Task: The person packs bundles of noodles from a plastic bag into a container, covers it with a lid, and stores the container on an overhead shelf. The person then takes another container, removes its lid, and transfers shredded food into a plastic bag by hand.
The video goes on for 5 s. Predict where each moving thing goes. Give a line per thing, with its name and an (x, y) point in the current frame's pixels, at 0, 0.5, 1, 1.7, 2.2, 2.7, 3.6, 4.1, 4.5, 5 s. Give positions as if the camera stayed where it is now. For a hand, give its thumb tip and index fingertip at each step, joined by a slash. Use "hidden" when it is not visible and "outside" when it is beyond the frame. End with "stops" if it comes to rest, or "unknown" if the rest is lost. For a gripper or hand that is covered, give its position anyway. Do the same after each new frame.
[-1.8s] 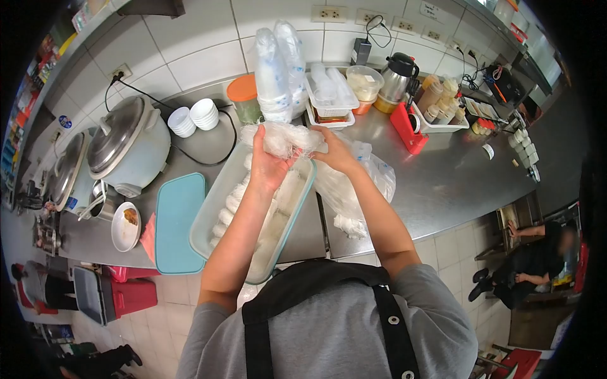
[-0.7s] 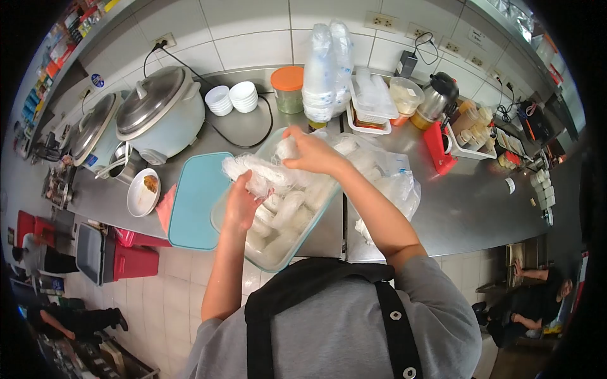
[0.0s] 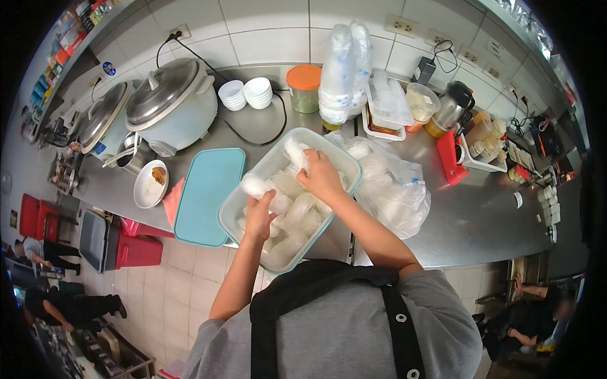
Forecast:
white noodle bundle: (266, 191) (279, 188) stops
white noodle bundle: (298, 154) (301, 164) (303, 174) stops
white noodle bundle: hidden hidden hidden (379, 159) (351, 152) (271, 198) stops
white noodle bundle: hidden hidden hidden hidden hidden hidden (376, 156) (393, 139) (318, 165) (248, 208)
left hand: (273, 190)/(267, 186) (282, 217)/(260, 185) (289, 228)/(291, 193) (292, 234)/(288, 201) (247, 212)/(245, 195) (256, 227)/(256, 215) (264, 225)/(263, 214) (258, 221)/(259, 212) (212, 212)/(214, 201) (267, 231)/(270, 217)
right hand: (302, 172)/(305, 153) (298, 181)/(289, 168) (345, 159)/(330, 152) (385, 166)/(386, 146) (350, 152)/(349, 136) (266, 198)/(275, 187) (376, 177)/(371, 148) (393, 144)/(398, 129) (316, 158)/(322, 159) (333, 150)/(333, 147)

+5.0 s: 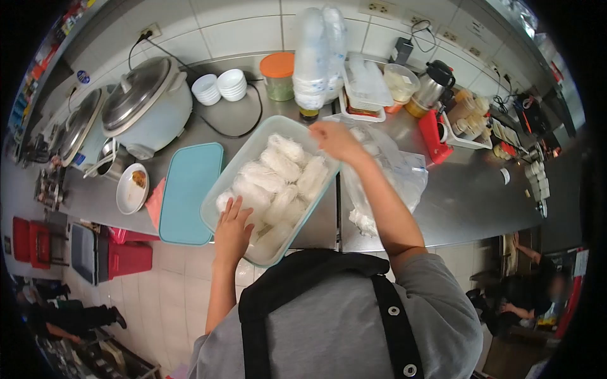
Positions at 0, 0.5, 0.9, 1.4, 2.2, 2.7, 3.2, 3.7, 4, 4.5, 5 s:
white noodle bundle: hidden (355, 139) (356, 138) (384, 130) (307, 164) stops
white noodle bundle: hidden hidden hidden hidden (357, 138) (348, 134) (375, 145) (365, 167) (286, 202) stops
left hand: (250, 225)/(251, 209) (252, 221)/(253, 207) (252, 224)/(254, 203) (253, 222)/(254, 200) (264, 216)/(269, 202) (258, 221)/(263, 208) unknown
right hand: (310, 135)/(310, 133) (371, 154)/(369, 143) (370, 150)/(375, 133) (385, 128)/(394, 113) (374, 129)/(373, 129) (352, 148)/(352, 128) (393, 158)/(381, 137) (380, 187)/(360, 160) (308, 199)/(287, 188) (380, 181)/(375, 153) (376, 164)/(384, 145)

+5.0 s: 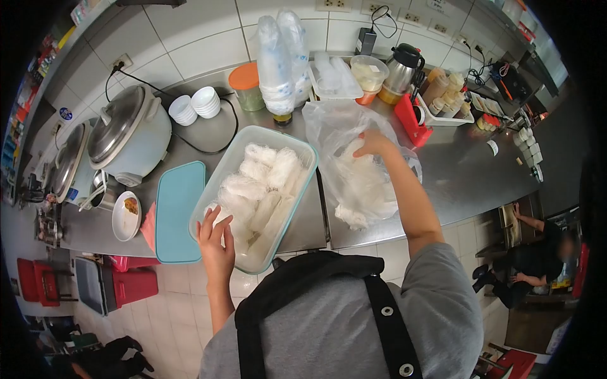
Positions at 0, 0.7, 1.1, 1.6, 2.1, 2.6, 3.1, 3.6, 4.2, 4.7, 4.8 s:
clear plastic bag: (358, 166) (358, 166) (358, 166) (358, 166) (358, 166) (358, 166) (358, 166) (358, 166) (358, 166) (381, 152) (382, 150)
white noodle bundle: (355, 156) (361, 157) (360, 158) (364, 148) (376, 149) (379, 137) (251, 223) stops
left hand: (225, 228)/(230, 219) (238, 219)/(243, 211) (236, 212)/(242, 203) unknown
right hand: (354, 157)/(360, 137) (367, 155)/(376, 138) (371, 160)/(367, 140) (373, 156)/(371, 134) (385, 154)/(381, 132) (406, 149)/(418, 113) (256, 219)/(247, 201) (378, 172)/(368, 152) (371, 174)/(364, 154) (398, 164)/(394, 143) (396, 159)/(393, 137)

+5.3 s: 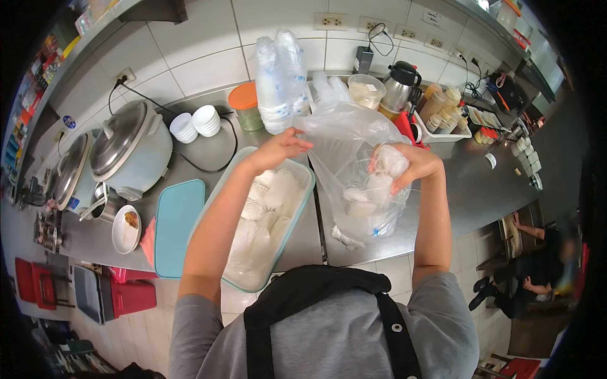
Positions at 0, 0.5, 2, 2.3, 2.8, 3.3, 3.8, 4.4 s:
clear plastic bag: (358, 166) (357, 173) (357, 173) (385, 161) (378, 187) (377, 231) (372, 234) (373, 236)
white noodle bundle: (386, 171) (240, 176) (244, 196) stops
white noodle bundle: hidden hidden (355, 192) (353, 170) (366, 200) (342, 172) (253, 209) (263, 186)
left hand: (301, 150)/(308, 139) (185, 152)/(190, 141) (328, 237)/(336, 214) (335, 221)/(332, 209) (311, 213)/(309, 189) (335, 258)/(347, 242) (333, 274)/(336, 256) (344, 268)/(342, 243)
right hand: (393, 194)/(373, 169) (241, 188)/(245, 153) (358, 195)/(354, 170) (361, 196)/(368, 140) (382, 226)/(376, 172) (347, 193)/(349, 131) (241, 216)/(243, 169) (277, 186)/(266, 168)

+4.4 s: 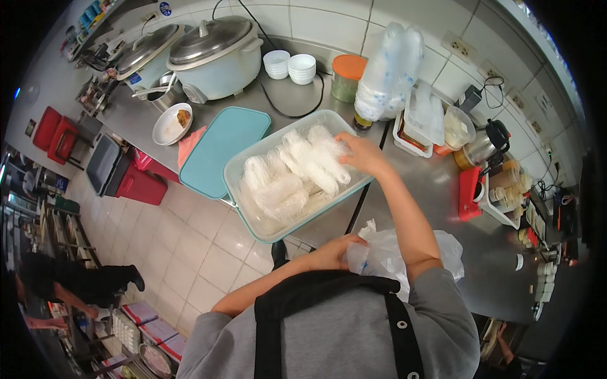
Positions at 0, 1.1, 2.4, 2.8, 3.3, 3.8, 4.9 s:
clear plastic bag: (398, 258) (351, 264) (106, 258) (99, 234) (98, 197) (110, 175) outside
white noodle bundle: (328, 153) (315, 152) hidden hidden hidden hidden hidden
left hand: (354, 269)/(367, 246) (305, 276)/(313, 262) (116, 264)/(119, 257) (104, 236)/(111, 231) (103, 193)/(109, 190) (111, 177)/(115, 168) outside
right hand: (342, 160)/(340, 139) (308, 179)/(304, 140) (109, 254)/(98, 249) (104, 238)/(94, 237) (97, 202)/(96, 190) (108, 184)/(108, 172) (158, 157)/(163, 152)

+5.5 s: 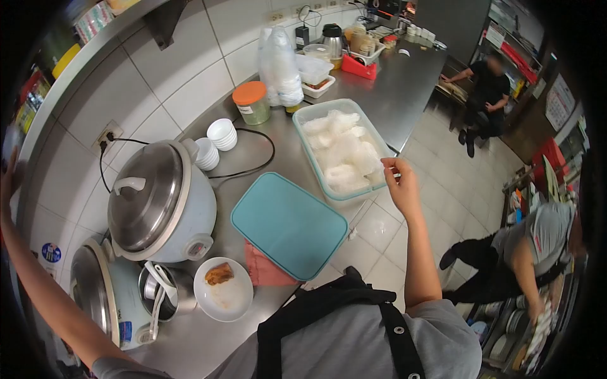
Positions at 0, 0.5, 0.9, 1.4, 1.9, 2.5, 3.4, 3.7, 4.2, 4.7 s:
white noodle bundle: (343, 121) (343, 121) (348, 112) (351, 94) (366, 102) (366, 102) (366, 102) hidden hidden hidden
right hand: (387, 170)/(384, 162) (335, 136)/(334, 119) (352, 118)/(339, 105) (352, 106)/(345, 95) (362, 142)/(359, 136) (366, 131)/(363, 126) (348, 120)/(344, 122) (308, 110)/(306, 110) (306, 100)/(305, 100) (360, 96)/(358, 94)

